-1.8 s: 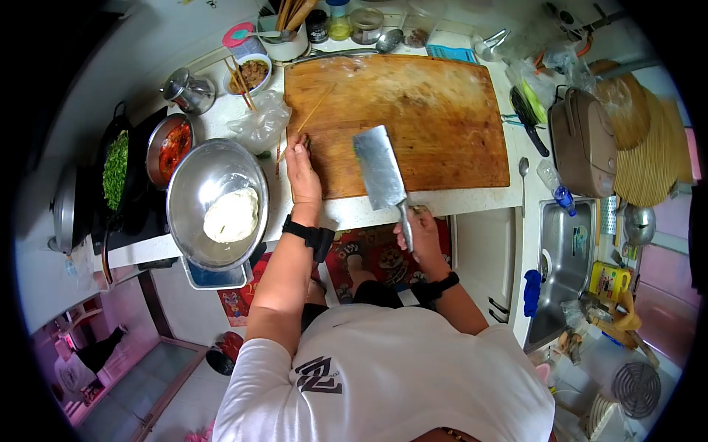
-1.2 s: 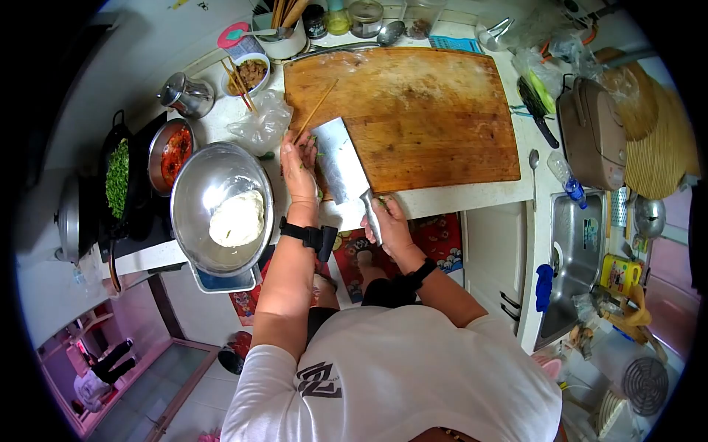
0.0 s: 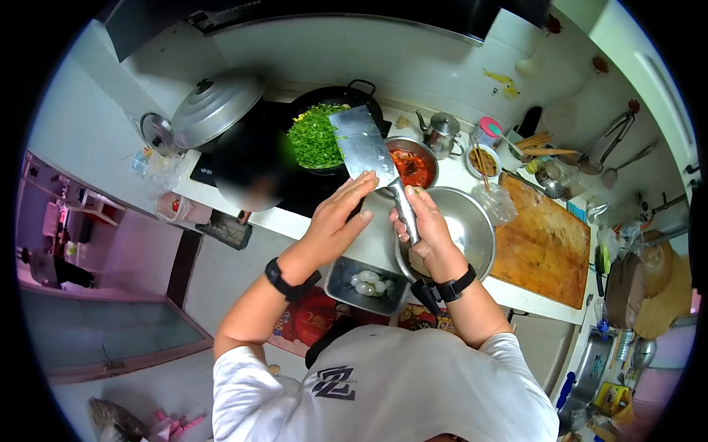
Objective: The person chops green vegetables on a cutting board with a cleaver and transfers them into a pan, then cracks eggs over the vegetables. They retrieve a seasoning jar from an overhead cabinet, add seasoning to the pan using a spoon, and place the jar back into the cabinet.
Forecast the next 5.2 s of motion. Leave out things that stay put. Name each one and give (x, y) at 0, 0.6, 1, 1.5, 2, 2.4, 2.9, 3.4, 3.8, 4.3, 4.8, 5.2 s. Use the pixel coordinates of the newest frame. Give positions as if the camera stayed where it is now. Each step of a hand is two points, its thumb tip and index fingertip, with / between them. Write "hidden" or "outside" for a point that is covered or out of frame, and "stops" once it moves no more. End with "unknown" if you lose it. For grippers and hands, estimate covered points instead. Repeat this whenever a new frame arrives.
steel cleaver: (367, 151) (351, 141) (349, 131) (336, 127) (317, 132) (341, 147) (520, 201) (525, 252) stops
left hand: (369, 214)/(375, 183) (315, 116)/(314, 108) (325, 126)/(314, 107) (292, 115)/(292, 111) (336, 163)/(343, 133) (320, 139)/(321, 120) (292, 131)/(296, 132) (282, 124)/(280, 141) (262, 128)/(281, 127) (278, 119)/(304, 120) (274, 100)/(302, 107) (284, 92)/(312, 103)
right hand: (410, 186)/(403, 195) (377, 154)/(377, 163) (363, 151)/(370, 155) (350, 152)/(359, 154) (348, 167)/(343, 157) (352, 171)/(346, 165) (506, 244)/(518, 244) (513, 276)/(522, 276) (510, 260)/(519, 258) (259, 172)/(265, 153) (300, 115)/(318, 109) (297, 112)/(311, 96)

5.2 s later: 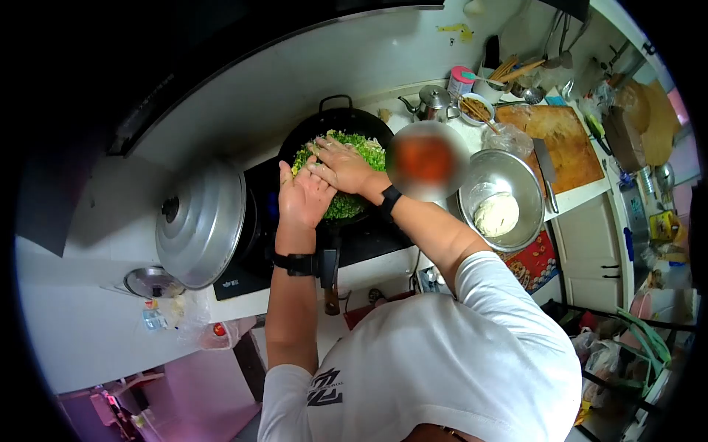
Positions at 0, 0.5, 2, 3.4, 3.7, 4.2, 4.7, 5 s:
left hand: (284, 159)/(319, 151) (306, 149)/(316, 150) (280, 164)/(330, 153) (330, 189)/(322, 205) (343, 192)/(329, 161) (338, 197)/(318, 169) (339, 208)/(323, 185) (336, 212)/(320, 190)
right hand: (312, 170)/(310, 145) (333, 187)/(315, 159) (326, 158)/(331, 136) (430, 157)/(428, 145) (488, 138)/(484, 139) (433, 153)/(423, 138) (490, 132)/(488, 129) (488, 131)/(487, 128)

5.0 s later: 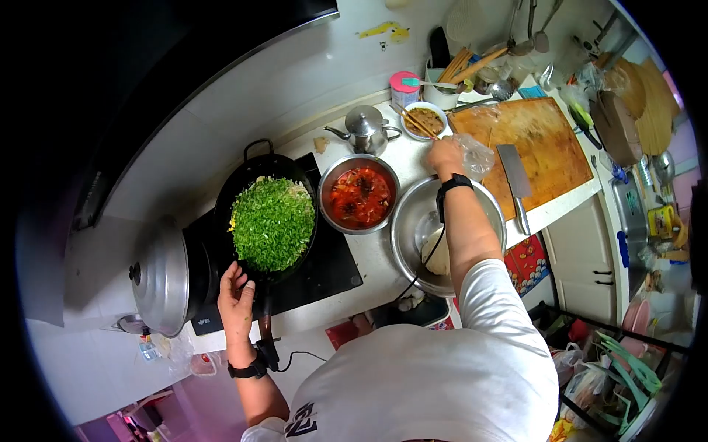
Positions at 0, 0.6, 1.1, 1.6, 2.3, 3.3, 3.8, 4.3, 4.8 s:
pair of wooden chopsticks: (419, 124) (429, 119) (365, 148) (257, 287) (258, 275) (280, 203) (280, 195) (238, 245) (262, 248)
left hand: (250, 284)/(234, 263) (250, 282)/(237, 262) (247, 281)/(241, 265) (235, 294)/(244, 278) (240, 295)/(249, 290) (226, 315)/(228, 316) (224, 319)/(227, 319) (222, 319)/(224, 318) (221, 325)/(224, 324)
right hand: (435, 149)/(437, 144) (439, 136)/(435, 133) (397, 173)/(382, 165) (306, 290)/(297, 285) (272, 285)/(261, 284) (269, 195)/(276, 199) (263, 197)/(267, 200) (231, 243)/(232, 241) (266, 258)/(271, 252)

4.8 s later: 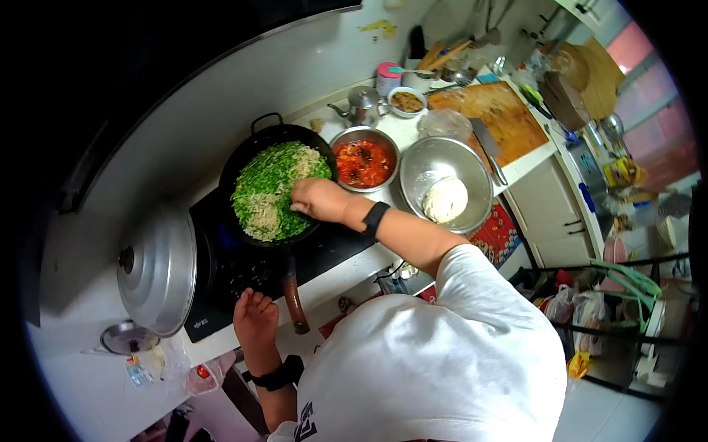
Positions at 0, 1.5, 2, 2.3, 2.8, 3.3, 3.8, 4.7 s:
pair of wooden chopsticks: (288, 201) (304, 211) stops
large steel bowl with dough: (446, 186) (444, 188) (514, 134) (506, 115) (494, 96) stops
clear plastic bag: (445, 126) (445, 126) (445, 126) (445, 126) (445, 126) (444, 124) (440, 131) (423, 132)
left hand: (243, 294)/(248, 290) (346, 307)/(351, 294) (358, 306)/(362, 295) (397, 272)/(401, 263) (432, 233)/(434, 225) (436, 236)/(439, 228) (429, 247)/(433, 241) (424, 245)/(428, 240)
right hand: (295, 208)/(299, 202) (485, 206)/(480, 206) (531, 168)/(530, 171) (518, 137)/(514, 138) (505, 115)/(499, 120) (455, 141)/(449, 127) (462, 139)/(460, 139) (428, 136)/(421, 126)

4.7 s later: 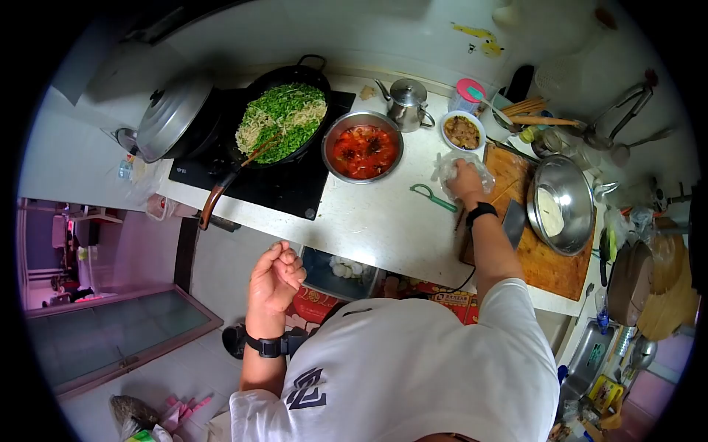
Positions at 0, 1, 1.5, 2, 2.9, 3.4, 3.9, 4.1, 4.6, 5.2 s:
clear plastic bag: (461, 175) (430, 198) (447, 196) (442, 167) stops
white egg: hidden (435, 206) (498, 210) (463, 240) (331, 271) (308, 282) (299, 294) (293, 294) (279, 298) (275, 304)
left hand: (276, 246)/(283, 246) (420, 212)/(419, 217) (425, 196)/(422, 200) (418, 192)/(422, 198) (322, 266)/(335, 261) (297, 278)/(311, 271) (291, 289)/(304, 284) (285, 289)/(299, 284) (267, 293)/(284, 288) (264, 299)/(281, 295)
right hand: (451, 179)/(456, 166) (430, 219)/(433, 191) (498, 204)/(502, 195) (453, 240)/(463, 229) (357, 279)/(347, 251) (326, 286)/(322, 266) (312, 290)/(312, 289) (321, 285)/(321, 286) (342, 285)/(338, 277) (348, 277)/(327, 279)

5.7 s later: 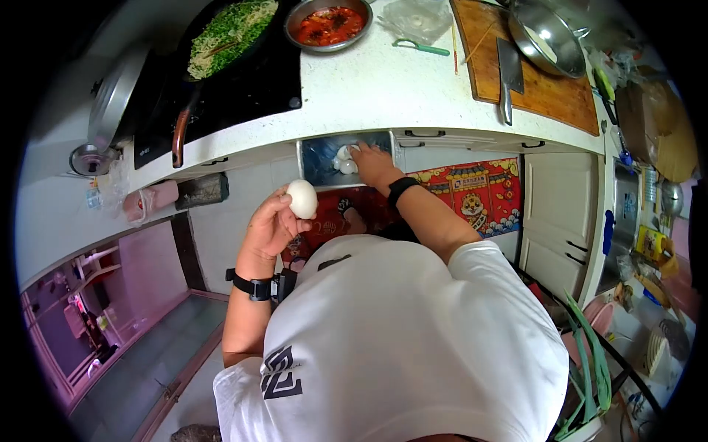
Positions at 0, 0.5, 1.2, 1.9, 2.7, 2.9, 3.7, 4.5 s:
white egg: (301, 199) (498, 179) (634, 190) (651, 207) (653, 232) (650, 235) (643, 240) (648, 240)
left hand: (285, 194)/(303, 184) (494, 167)/(498, 169) (638, 181)/(634, 191) (655, 199)/(649, 209) (657, 228)/(652, 233) (653, 232)/(650, 236) (647, 239)/(645, 242) (648, 236)/(647, 241)
right hand: (360, 162)/(354, 156) (530, 158)/(512, 164) (625, 215)/(622, 217) (643, 275)/(641, 273) (639, 273)/(639, 274) (638, 268)/(638, 268) (651, 246)/(648, 248) (652, 244)/(648, 246)

